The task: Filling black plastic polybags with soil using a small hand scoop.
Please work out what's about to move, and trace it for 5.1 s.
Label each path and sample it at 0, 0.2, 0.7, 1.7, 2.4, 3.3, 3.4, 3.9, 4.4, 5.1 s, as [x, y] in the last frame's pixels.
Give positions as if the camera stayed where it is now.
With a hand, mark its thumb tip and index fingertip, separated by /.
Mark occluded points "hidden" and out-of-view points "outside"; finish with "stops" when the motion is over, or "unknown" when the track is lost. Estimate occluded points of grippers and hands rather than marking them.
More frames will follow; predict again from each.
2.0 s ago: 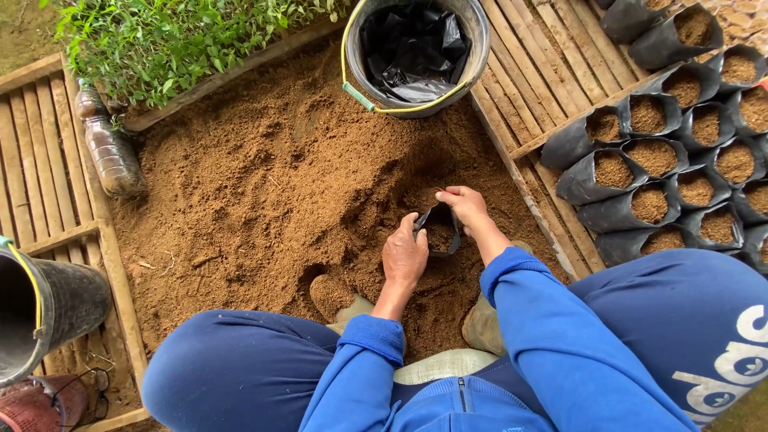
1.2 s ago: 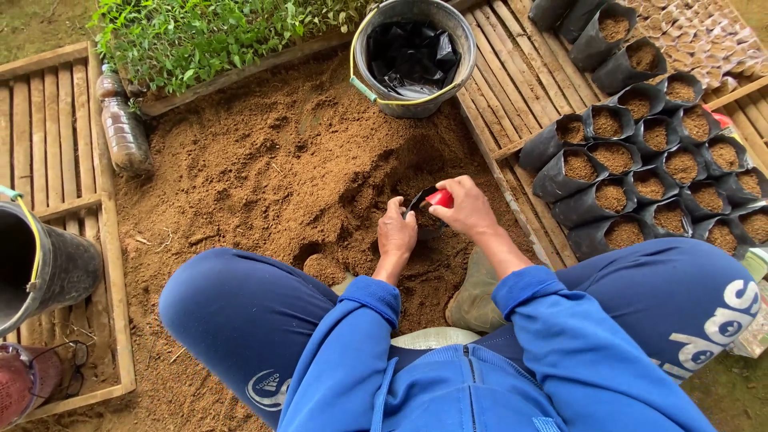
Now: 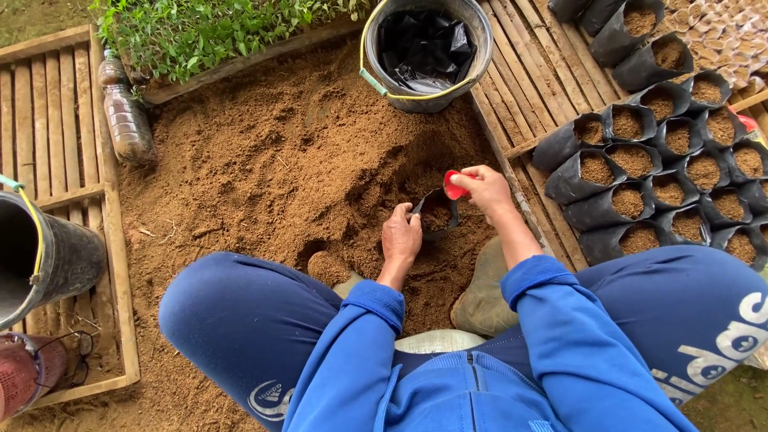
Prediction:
small red plastic scoop: [455, 185] [465, 189] [455, 182] [457, 177] [454, 192] [437, 204] [435, 214] [459, 182] [454, 175] [439, 174]
left hand: [418, 218]/[413, 208] [412, 217]/[407, 210] [407, 210]/[405, 209] [424, 212]/[418, 210] [422, 220]/[419, 224] [419, 215]/[417, 223] [418, 213]/[416, 222] [415, 219]/[414, 228] [411, 211]/[411, 224] [418, 209]/[414, 219]
right hand: [450, 177]/[461, 173] [461, 180]/[474, 179] [442, 181]/[461, 179] [459, 167]/[463, 166] [439, 200]/[453, 184] [425, 208]/[437, 196] [426, 222]/[434, 207] [455, 172]/[466, 177] [442, 174]/[461, 171] [441, 166]/[446, 167]

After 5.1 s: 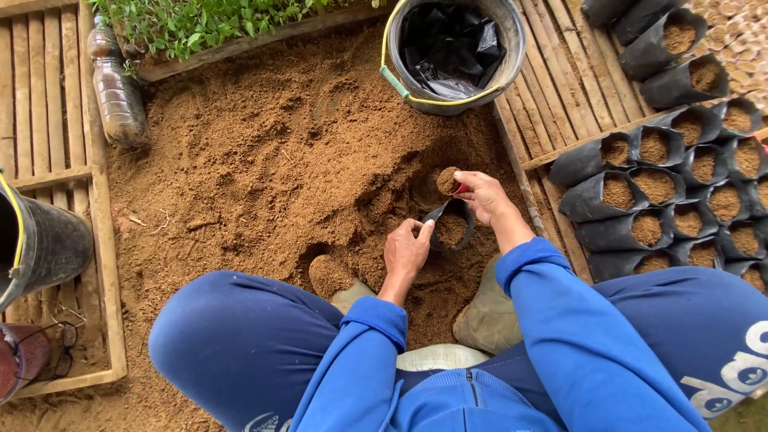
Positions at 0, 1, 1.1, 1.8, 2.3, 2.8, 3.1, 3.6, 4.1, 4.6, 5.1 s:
small red plastic scoop: [452, 182] [471, 206] [466, 211] [461, 220] [454, 217] [476, 188] [465, 195] [440, 181] [463, 173] [467, 206] [457, 217]
left hand: [433, 223]/[426, 231] [436, 235]/[430, 245] [440, 236]/[431, 246] [435, 240]/[432, 245] [439, 238]/[434, 246] [427, 222]/[426, 240] [410, 220]/[416, 238] [413, 217]/[415, 236] [446, 227]/[431, 244] [444, 230]/[436, 244] [439, 234]/[434, 245]
right hand: [456, 175]/[460, 175] [457, 214]/[471, 196] [454, 216]/[467, 201] [450, 228]/[462, 213] [443, 227]/[456, 210] [474, 176]/[485, 177] [458, 186]/[474, 187] [425, 188]/[439, 179] [465, 165]/[470, 162] [455, 218]/[465, 195] [446, 232]/[455, 213]

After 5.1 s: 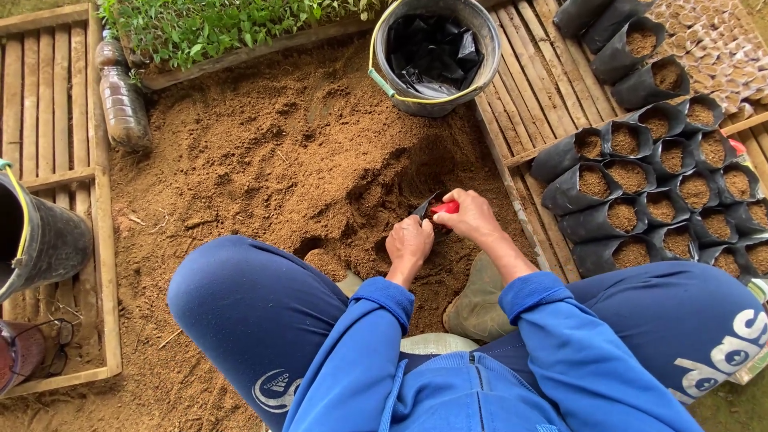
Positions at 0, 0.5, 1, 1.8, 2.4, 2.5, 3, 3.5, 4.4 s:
small red plastic scoop: [445, 208] [457, 199] [457, 198] [458, 194] stops
left hand: [428, 222]/[424, 235] [422, 215]/[418, 214] [434, 204]/[430, 200] [428, 199]/[426, 207] [423, 193]/[423, 199] [432, 200]/[426, 200] [425, 209]/[431, 195] [426, 229]/[429, 225] [445, 225]/[452, 222]
right hand: [435, 222]/[443, 204] [446, 204]/[456, 192] [447, 201]/[455, 193] [445, 197]/[457, 188] [449, 193]/[460, 186] stops

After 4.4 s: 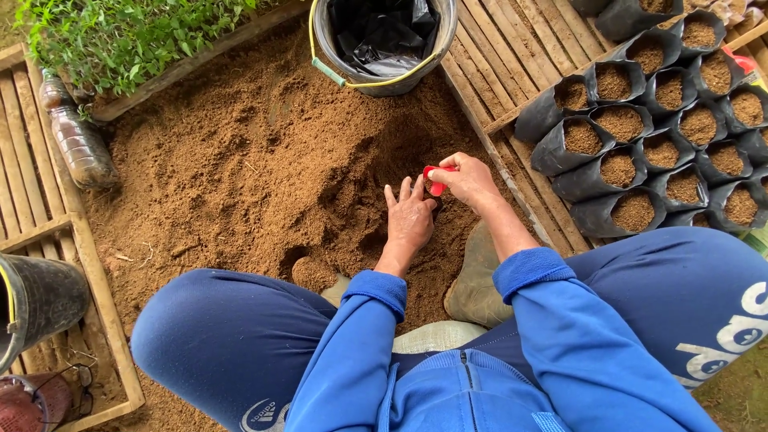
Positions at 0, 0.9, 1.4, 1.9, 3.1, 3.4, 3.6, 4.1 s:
small red plastic scoop: [437, 178] [435, 176] [438, 170] [447, 158] [407, 168] [398, 171] [412, 161] [434, 190]
left hand: [428, 213]/[436, 208] [432, 213]/[425, 212] [424, 220]/[431, 213] [423, 218]/[428, 208] [394, 208]/[393, 193] [398, 215]/[404, 211] [397, 211]/[406, 205] [404, 215]/[407, 200]
right hand: [422, 178]/[438, 169] [435, 171]/[446, 164] [440, 164]/[447, 163] [448, 148]/[457, 150] [390, 171]/[403, 167] [396, 159]/[401, 163] [411, 152]/[416, 153] [424, 201]/[433, 175]

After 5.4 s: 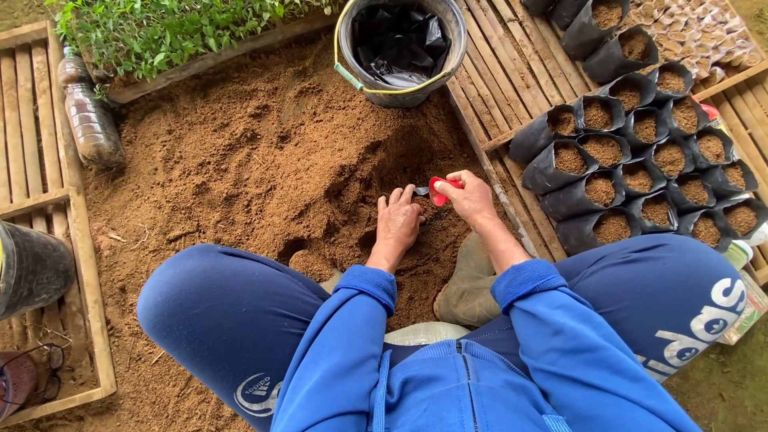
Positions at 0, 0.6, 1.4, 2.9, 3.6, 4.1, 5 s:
left hand: [423, 221]/[422, 214] [425, 214]/[417, 208] [425, 219]/[425, 211] [419, 221]/[418, 199] [422, 212]/[426, 204] [432, 219]/[435, 211] [409, 206]/[398, 184]
right hand: [431, 185]/[445, 178] [440, 177]/[449, 175] [445, 171]/[450, 174] [445, 168]/[447, 174] [445, 167]/[447, 173] [450, 170]/[452, 177] [442, 181]/[451, 181]

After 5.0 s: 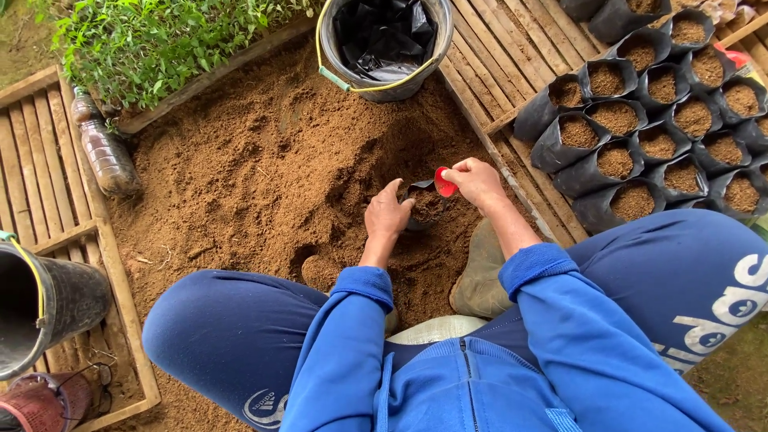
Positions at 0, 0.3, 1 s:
small red plastic scoop: [445, 181] [446, 202] [435, 245]
left hand: [411, 203]/[398, 181] [405, 207]/[401, 183] [399, 198]/[399, 201]
right hand: [441, 175]/[452, 173] [442, 195]/[451, 199] [428, 211]/[453, 220]

